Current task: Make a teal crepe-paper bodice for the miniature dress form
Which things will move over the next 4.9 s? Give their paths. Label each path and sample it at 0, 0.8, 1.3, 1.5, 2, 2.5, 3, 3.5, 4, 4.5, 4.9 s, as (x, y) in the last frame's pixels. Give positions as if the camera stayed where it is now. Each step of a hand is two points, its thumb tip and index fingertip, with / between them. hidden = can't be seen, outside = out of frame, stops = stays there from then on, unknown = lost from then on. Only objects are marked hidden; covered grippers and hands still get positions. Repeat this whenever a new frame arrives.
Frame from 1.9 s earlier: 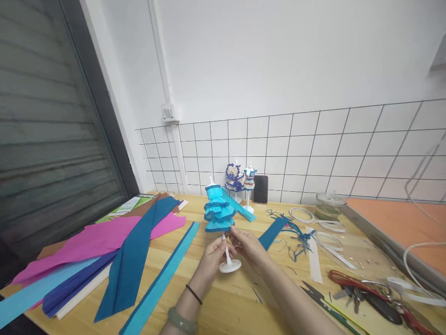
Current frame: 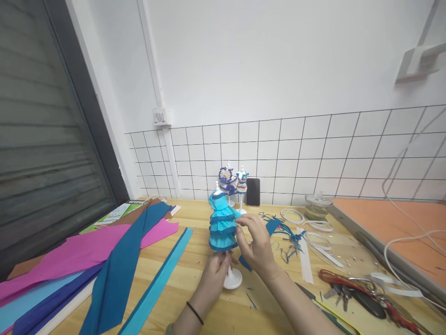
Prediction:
miniature dress form with teal ruffled dress: (223, 228) (228, 232) (222, 230) (228, 233) (236, 238) (238, 236) (233, 232) (237, 236) (239, 235) (235, 232) (197, 222)
left hand: (232, 254)/(236, 260) (235, 259)/(241, 269) (234, 255)/(240, 266) (234, 259)/(240, 268) (232, 262)/(237, 265) (232, 260)/(235, 266) (232, 259)/(232, 264) (234, 262)/(234, 270) (236, 261)/(234, 271) (234, 260)/(232, 266) (210, 240)/(209, 241)
right hand: (241, 229)/(235, 223) (239, 229)/(232, 228) (236, 234)/(225, 227) (243, 222)/(239, 212) (238, 219)/(248, 196) (240, 218)/(241, 206) (245, 218)/(252, 200) (246, 222)/(242, 221) (257, 206)/(260, 197) (249, 209)/(249, 198) (244, 212)/(244, 205)

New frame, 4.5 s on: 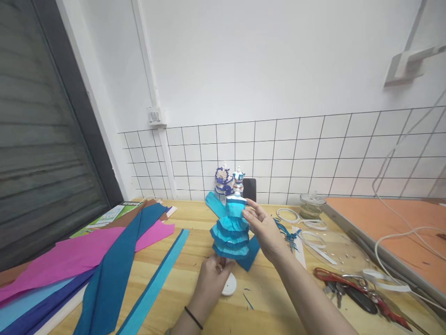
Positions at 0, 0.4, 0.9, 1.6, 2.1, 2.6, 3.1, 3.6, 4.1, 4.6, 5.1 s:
miniature dress form with teal ruffled dress: (231, 234) (194, 223) (198, 227) stops
turquoise crepe strip with dark edge: (157, 281) (157, 281) (157, 281) (157, 281) (157, 281) (145, 300) (129, 318) outside outside (165, 315) (191, 284)
left hand: (231, 261)/(229, 267) (206, 241)/(205, 243) (204, 241)/(202, 240) (208, 245)/(206, 241) (196, 263)/(196, 250) (158, 271)/(155, 267) (154, 281)/(146, 282) outside/(137, 307) outside/(171, 306) (161, 297)/(163, 294) (194, 245)/(190, 247)
right hand: (246, 210)/(246, 199) (241, 213)/(241, 205) (218, 281)/(214, 278) (215, 300)/(210, 289) (215, 299)/(211, 289) (216, 299)/(211, 290) (216, 298)/(211, 289) (206, 295)/(200, 285) outside (210, 308)/(205, 311) (229, 267)/(224, 263)

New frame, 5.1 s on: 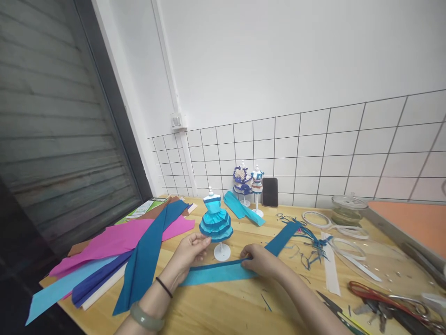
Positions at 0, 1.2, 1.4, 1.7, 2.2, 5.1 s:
left hand: (211, 239)/(208, 241) (211, 237)/(212, 238) (214, 240)/(215, 240) (205, 244)/(202, 247) (217, 216)/(218, 214) (254, 291)/(250, 258)
right hand: (246, 265)/(241, 261) (241, 255)/(235, 247) stops

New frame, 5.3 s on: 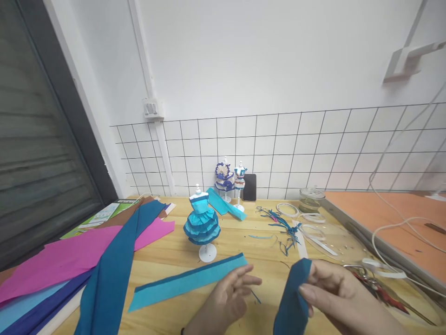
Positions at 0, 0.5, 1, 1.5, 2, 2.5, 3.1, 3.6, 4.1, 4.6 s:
turquoise crepe strip with dark edge: (190, 281) (190, 281) (190, 281) (183, 285) (187, 285) (228, 288) (305, 240) (241, 248) (238, 257) (231, 214)
short dark teal crepe strip: (293, 300) (257, 289) (264, 309) (258, 322) (257, 315) stops
left hand: (243, 299)/(254, 268) (261, 311)/(258, 304) (267, 333)/(263, 315) (218, 266)/(221, 269) (209, 268)/(213, 269) (235, 272)/(241, 276) (236, 280)/(232, 254) (198, 258)/(199, 234) (192, 242)/(189, 237) (188, 218)/(188, 217)
right hand: (302, 263)/(296, 269) (275, 264)/(275, 270) (278, 278)/(276, 271) (276, 287)/(273, 288) (275, 288)/(271, 292) (274, 283)/(271, 259) (303, 239)/(299, 245) (228, 244)/(223, 244) (243, 263)/(241, 265) (256, 210)/(256, 209)

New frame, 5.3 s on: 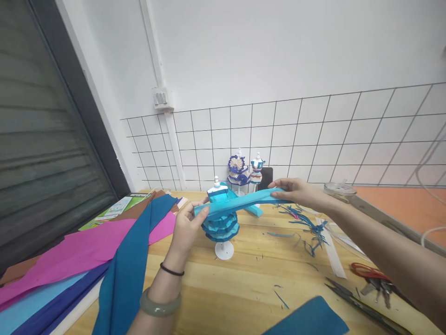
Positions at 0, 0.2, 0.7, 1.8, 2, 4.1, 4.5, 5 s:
turquoise crepe strip with dark edge: (242, 202) (241, 201) (233, 201) (227, 205) (226, 205) hidden (342, 317) (342, 317)
short dark teal crepe strip: (307, 321) (307, 321) (307, 321) (307, 321) (295, 296) (318, 325) stops
left hand: (209, 207)/(208, 205) (209, 206)/(208, 206) (208, 208)/(207, 203) (211, 206)/(211, 204) (213, 205)/(212, 202) (214, 208)/(206, 196) (212, 212)/(212, 206) (211, 213)/(214, 207)
right hand: (272, 194)/(267, 190) (270, 195)/(266, 191) (257, 190)/(255, 187) (211, 184)/(210, 183) (205, 186)/(204, 186) unknown

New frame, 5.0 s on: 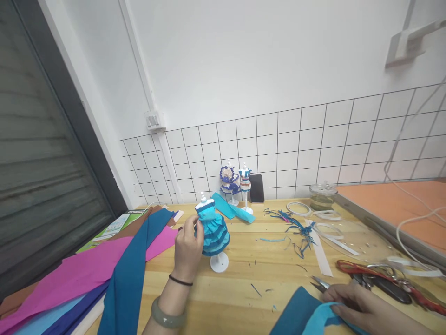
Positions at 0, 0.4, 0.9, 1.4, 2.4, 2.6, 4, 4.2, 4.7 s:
turquoise crepe strip with dark edge: (325, 314) (327, 315) (325, 315) (324, 313) (325, 317) (325, 318) (154, 236) (164, 206) (185, 245)
short dark teal crepe strip: (293, 316) (293, 316) (293, 316) (293, 316) (293, 316) (297, 315) (274, 327) (278, 321) (276, 315)
long dark teal crepe sheet: (128, 274) (128, 274) (143, 271) (151, 264) (153, 275) (153, 275) (153, 275) (153, 275) (152, 266)
left hand: (201, 224)/(203, 218) (198, 236)/(191, 220) (199, 224)/(201, 218) (200, 223)/(201, 220) outside/(288, 298) outside/(293, 311) (154, 228)/(154, 220) (160, 204)/(159, 197) (191, 239)/(188, 235)
right hand: (333, 308)/(331, 314) (333, 309)/(333, 315) (331, 305)/(340, 323) (329, 305)/(333, 317) unknown

